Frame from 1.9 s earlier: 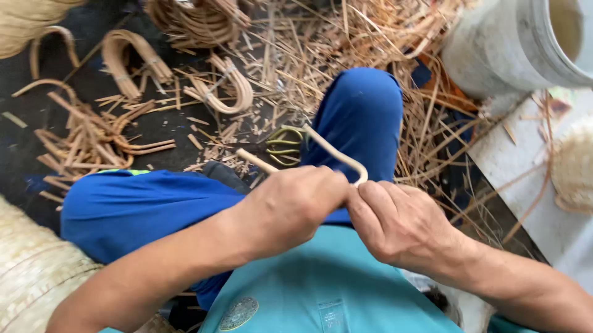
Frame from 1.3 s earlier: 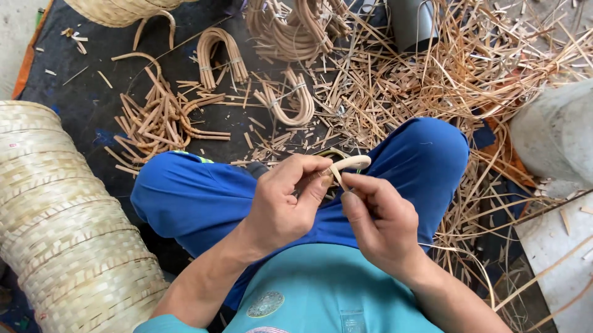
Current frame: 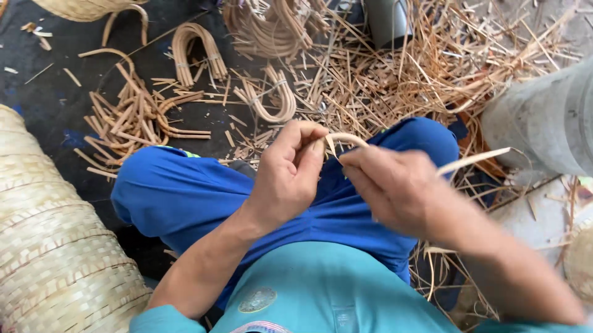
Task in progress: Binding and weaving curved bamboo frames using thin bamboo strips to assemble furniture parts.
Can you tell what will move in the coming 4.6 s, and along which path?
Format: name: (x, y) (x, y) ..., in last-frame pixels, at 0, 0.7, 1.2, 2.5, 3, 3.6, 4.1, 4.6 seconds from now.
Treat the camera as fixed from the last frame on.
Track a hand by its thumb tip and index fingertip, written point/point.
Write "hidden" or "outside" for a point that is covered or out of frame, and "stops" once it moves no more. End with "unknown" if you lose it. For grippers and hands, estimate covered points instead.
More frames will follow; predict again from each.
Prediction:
U-shaped bamboo frame: (339, 137) (360, 159) (333, 123) (330, 143) (409, 193) (401, 226) (411, 210) (365, 153)
thin bamboo binding strip: (454, 166) (360, 142) (328, 151) (329, 167) (399, 214) (480, 218) (481, 214) (365, 177)
left hand: (322, 146)/(326, 136) (341, 164)/(348, 148) (312, 133)/(318, 123) (312, 155)/(307, 130) (387, 210)/(403, 195) (402, 238)/(402, 218) (402, 224)/(400, 207) (339, 152)/(351, 147)
right hand: (341, 188)/(347, 177) (368, 129)/(365, 127) (334, 189)/(332, 180) (343, 201)/(344, 196) (406, 220)/(394, 221) (415, 234)/(405, 239) (409, 231)/(398, 237) (378, 190)/(363, 195)

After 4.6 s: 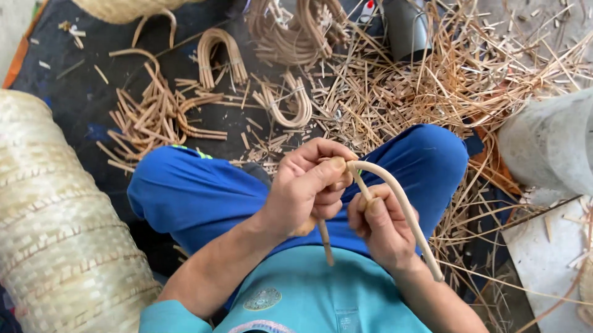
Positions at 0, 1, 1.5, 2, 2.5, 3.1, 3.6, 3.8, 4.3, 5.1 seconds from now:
U-shaped bamboo frame: (361, 166) (354, 146) (377, 188) (369, 146) (374, 179) (373, 143) (387, 166) (381, 172) (377, 149) (238, 52)
thin bamboo binding strip: (363, 188) (358, 178) (376, 162) (454, 230) (381, 134) (373, 237) (400, 242) (438, 212) (439, 161) (429, 190)
left hand: (336, 163)/(348, 159) (327, 150)/(338, 140) (359, 186)/(365, 185) (347, 154)/(355, 143) (358, 179)/(363, 173) (347, 149)/(352, 138) (360, 164)/(373, 157) (362, 168)/(371, 160) (358, 154)/(364, 145) (207, 68)/(215, 64)
right hand: (376, 201)/(361, 206) (372, 203)/(363, 207) (386, 144)/(391, 138) (370, 186)/(378, 183) (390, 122)/(387, 122) (364, 181)/(351, 174) (391, 168)/(377, 168) (398, 149)/(405, 143) (371, 186)/(378, 183) (529, 272)/(542, 246)

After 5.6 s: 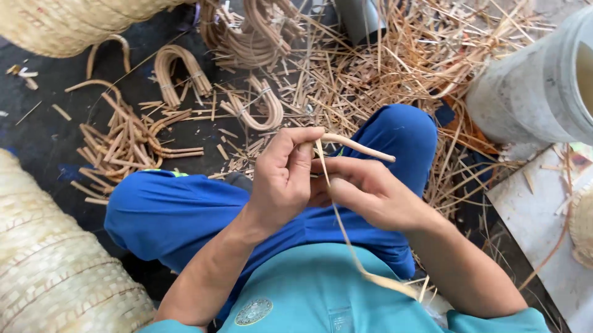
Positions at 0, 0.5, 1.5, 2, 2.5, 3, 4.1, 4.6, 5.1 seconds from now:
U-shaped bamboo frame: (332, 138) (330, 152) (331, 156) (326, 163) (324, 147) (346, 173) (348, 172) (312, 122) (318, 121)
thin bamboo binding strip: (345, 233) (387, 217) (331, 175) (377, 204) (324, 168) (399, 211) (343, 178) (407, 148) (405, 161)
left hand: (309, 143)/(317, 131) (311, 154)/(322, 146) (311, 158)/(318, 151) (314, 167)/(324, 162) (305, 151)/(311, 142) (329, 173)/(330, 168) (336, 179)/(337, 166) (303, 136)/(303, 122) (305, 129)/(305, 118)
right hand: (328, 189)/(306, 166) (341, 158)/(335, 161) (340, 191)/(333, 195) (337, 134)/(333, 130) (340, 186)/(333, 181) (364, 155)/(355, 143) (363, 198)/(354, 186) (445, 178)/(448, 175) (465, 176)/(466, 180)

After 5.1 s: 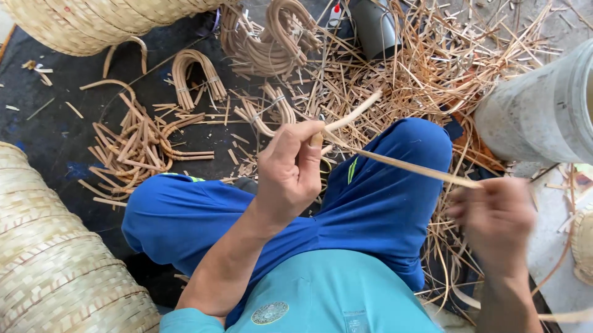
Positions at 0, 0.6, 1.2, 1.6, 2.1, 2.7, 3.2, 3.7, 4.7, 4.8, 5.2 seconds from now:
U-shaped bamboo frame: (332, 127) (355, 149) (357, 170) (357, 165) (358, 146) (363, 165) (361, 164) (360, 157) (370, 164) (366, 162) (330, 175)
thin bamboo binding strip: (412, 167) (367, 208) (354, 159) (356, 170) (366, 172) (391, 231) (395, 228) (386, 225) (364, 182) (361, 182) (391, 207)
left hand: (318, 135)/(319, 124) (338, 153)/(341, 144) (338, 170)/(346, 168) (340, 170)/(344, 162) (344, 165)/(343, 146) (350, 175)/(358, 166) (349, 171)/(355, 164) (349, 166)/(349, 158) (354, 171)/(360, 159) (347, 167)/(353, 157) (312, 178)/(325, 175)
right hand: (472, 183)/(473, 187) (398, 176)/(368, 164) (357, 155)/(361, 152) (369, 184)/(365, 173) (377, 180)/(389, 180) (370, 181)/(361, 187) (373, 178)/(361, 193) (372, 185)/(369, 183) (373, 192)/(367, 195) (370, 193)/(363, 197) (342, 157)/(341, 153)

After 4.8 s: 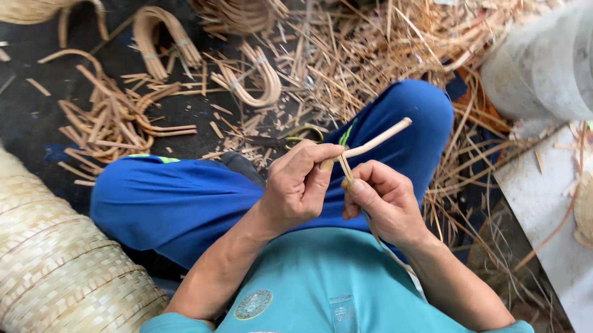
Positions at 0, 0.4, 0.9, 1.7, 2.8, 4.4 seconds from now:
U-shaped bamboo frame: (350, 153) (308, 170) (313, 151) (323, 147) (333, 173) (215, 98)
thin bamboo binding strip: (347, 170) (378, 199) (313, 171) (326, 162) (445, 172) (385, 152)
left hand: (329, 158)/(335, 147) (287, 174)/(302, 170) (299, 161)/(299, 148) (306, 162)/(307, 149) (320, 180)/(320, 171) (209, 108)/(206, 96)
right hand: (356, 184)/(349, 186) (326, 143)/(325, 138) (328, 192)/(332, 185) (367, 183)/(351, 170) (338, 182)/(332, 164) (535, 213)/(530, 202)

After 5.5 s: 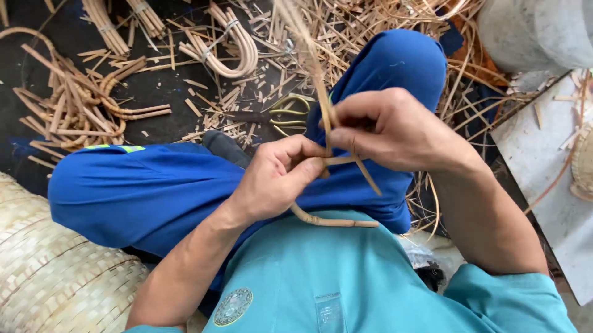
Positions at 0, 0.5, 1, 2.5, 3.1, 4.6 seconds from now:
thin bamboo binding strip: (324, 106) (336, 100) (325, 119) (435, 94) (430, 99) (439, 107)
right hand: (333, 138)/(332, 134) (334, 122)/(334, 126) (342, 141)/(338, 139) (449, 76)/(442, 91) (437, 87)/(432, 100) (423, 113)/(426, 118)

